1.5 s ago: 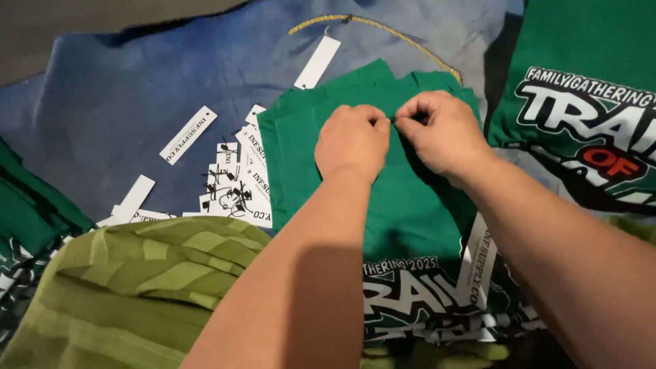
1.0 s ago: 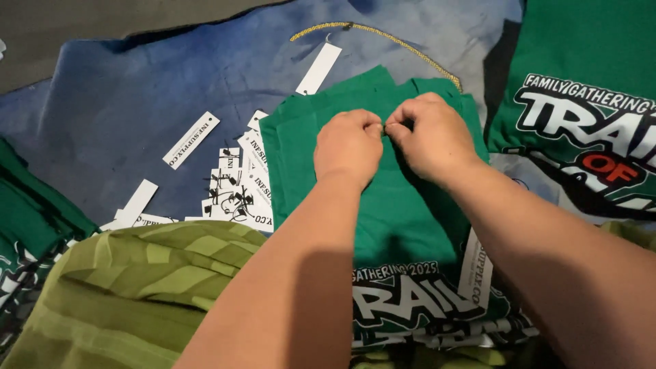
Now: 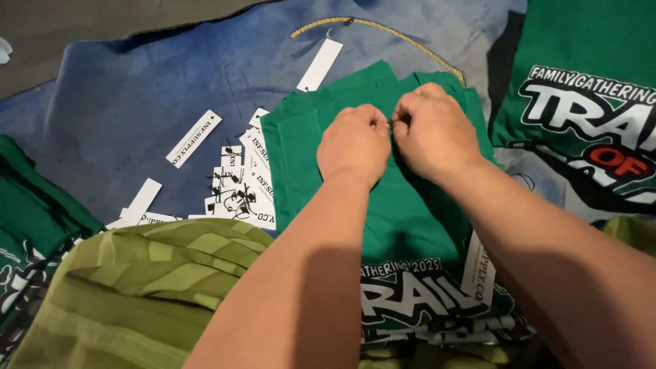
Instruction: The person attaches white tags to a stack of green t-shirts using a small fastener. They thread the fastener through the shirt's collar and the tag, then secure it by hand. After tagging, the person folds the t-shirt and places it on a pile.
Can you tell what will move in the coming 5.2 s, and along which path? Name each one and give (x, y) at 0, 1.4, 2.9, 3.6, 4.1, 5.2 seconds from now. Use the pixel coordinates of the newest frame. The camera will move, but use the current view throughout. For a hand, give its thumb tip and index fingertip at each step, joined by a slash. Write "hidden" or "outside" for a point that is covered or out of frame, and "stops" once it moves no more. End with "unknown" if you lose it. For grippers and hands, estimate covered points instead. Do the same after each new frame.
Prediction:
white hang tag with black string: (479, 269) (480, 269) (479, 277) (482, 276) (483, 276) (484, 223)
left hand: (375, 126)/(382, 133) (377, 136)/(382, 139) (386, 123)/(380, 133) (395, 122)/(385, 139) (383, 116)/(374, 129) (338, 112)/(337, 112)
right hand: (400, 125)/(400, 126) (401, 128)/(401, 137) (400, 122)/(400, 139) (408, 119)/(402, 136) (405, 121)/(403, 134) (443, 112)/(419, 102)

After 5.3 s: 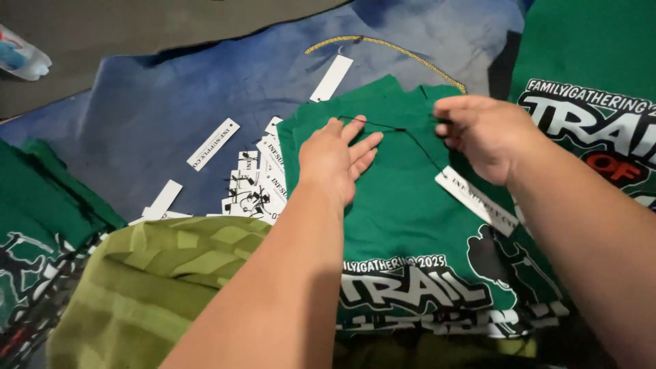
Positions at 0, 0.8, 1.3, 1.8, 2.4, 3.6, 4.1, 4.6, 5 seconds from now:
white hang tag with black string: (477, 201) (437, 175) (413, 176) (420, 173) (436, 141) (418, 165) (414, 154) (414, 154) (421, 160)
left hand: (329, 122)/(333, 123) (387, 196)/(378, 189) (397, 209)/(401, 222) (401, 214)/(410, 212) (378, 194)/(383, 195) (362, 170)/(362, 143) (329, 135)/(333, 126) (329, 135)/(333, 123) (333, 168)/(334, 150)
right hand: (457, 116)/(436, 102) (447, 195)/(457, 194) (415, 190)/(422, 188) (421, 184)/(436, 194) (433, 154)/(433, 156) (423, 181)/(417, 147) (463, 142)/(447, 99) (467, 153)/(467, 131) (484, 155)/(497, 151)

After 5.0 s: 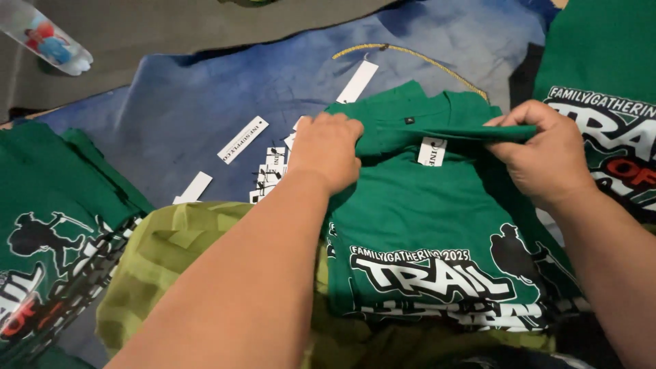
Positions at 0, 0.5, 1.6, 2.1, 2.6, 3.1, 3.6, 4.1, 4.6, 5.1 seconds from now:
green printed t-shirt: (430, 210) (433, 211) (429, 214) (358, 181) (155, 215) (75, 262) (48, 250) stops
white hang tag with black string: (433, 152) (436, 157) (425, 164) (337, 138) (56, 185) outside outside stops
left hand: (349, 158)/(350, 141) (349, 158)/(347, 163) (347, 215)/(356, 187) (255, 179)/(251, 137) outside outside outside outside outside (136, 235)/(135, 210)
right hand: (492, 144)/(504, 139) (510, 182)/(498, 132) (509, 207)/(485, 178) (408, 170)/(400, 123) (103, 223)/(86, 170) outside outside outside (22, 303)/(5, 266) (151, 221)/(189, 207)

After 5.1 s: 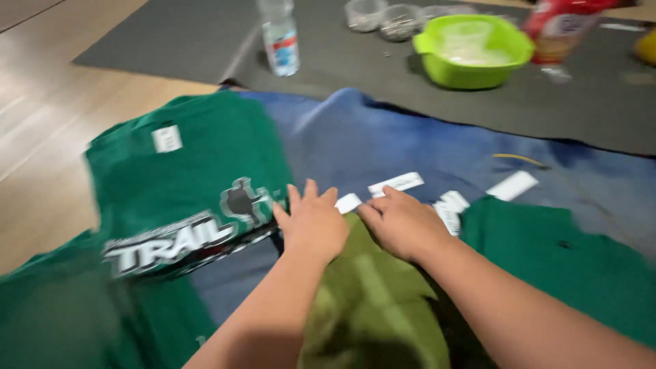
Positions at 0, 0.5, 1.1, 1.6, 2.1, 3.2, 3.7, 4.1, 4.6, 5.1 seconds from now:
green printed t-shirt: (559, 297) (559, 297) (559, 297) (562, 305) (560, 335) (518, 339) stops
left hand: (335, 213)/(332, 193) outside/(555, 319) outside/(563, 347) (530, 359)/(538, 360) (598, 350)/(569, 361) (412, 203)/(401, 208) (423, 215)/(409, 213) (424, 209)/(404, 206) (435, 207)/(419, 207) (438, 171)/(437, 164)
right hand: (363, 210)/(370, 211) (522, 342)/(527, 292) (545, 342)/(549, 298) outside/(540, 340) outside (514, 295)/(515, 254) stops

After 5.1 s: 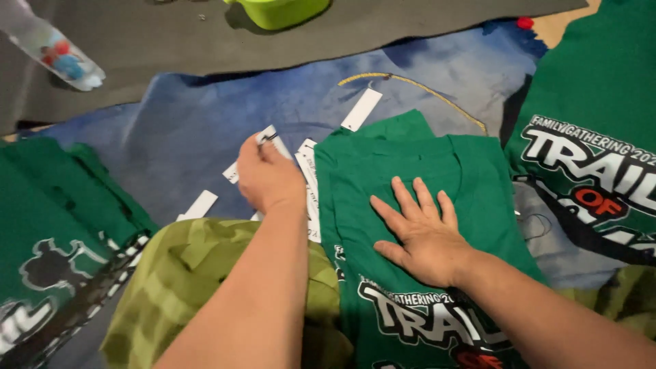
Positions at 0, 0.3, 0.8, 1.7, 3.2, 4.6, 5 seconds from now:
white hang tag with black string: (275, 146) (381, 200) (421, 272) (405, 279) (402, 255) (398, 233) (392, 236)
left hand: (265, 148)/(264, 140) (349, 178)/(359, 176) (409, 242)/(402, 236) (413, 258)/(408, 255) (421, 267)/(397, 243) (425, 266)/(406, 208) (416, 264)/(416, 260)
right hand: (378, 244)/(375, 200) (404, 237)/(392, 211) (421, 236)/(409, 243) (424, 236)/(416, 240) (472, 204)/(466, 202) (439, 223)/(429, 213) (451, 204)/(438, 193)

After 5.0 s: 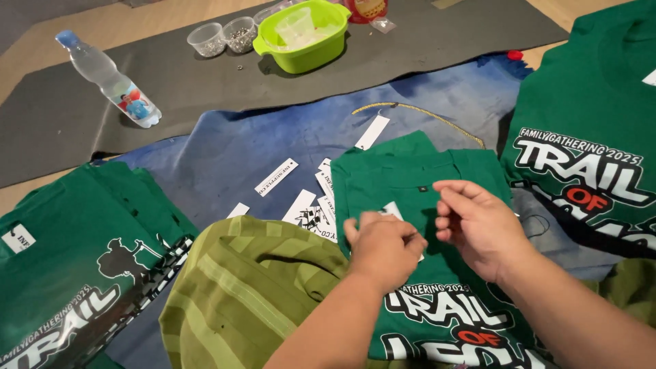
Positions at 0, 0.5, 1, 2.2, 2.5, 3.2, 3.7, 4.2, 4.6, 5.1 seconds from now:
white hang tag with black string: (398, 220) (392, 260) (422, 296) (427, 285) stops
left hand: (418, 241)/(420, 240) (397, 211)/(401, 214) (415, 236)/(415, 236) (419, 191)/(417, 192) (417, 188)/(416, 195) (416, 190)/(416, 196) (411, 187)/(414, 192) (413, 191)/(417, 190) (412, 192)/(416, 192) (414, 185)/(417, 194)
right hand: (446, 190)/(436, 182) (457, 195)/(452, 183) (485, 189)/(481, 189) (441, 193)/(436, 185) (438, 191)/(435, 187) (435, 193)/(433, 188) (433, 194)/(429, 185) (434, 192)/(434, 190) stops

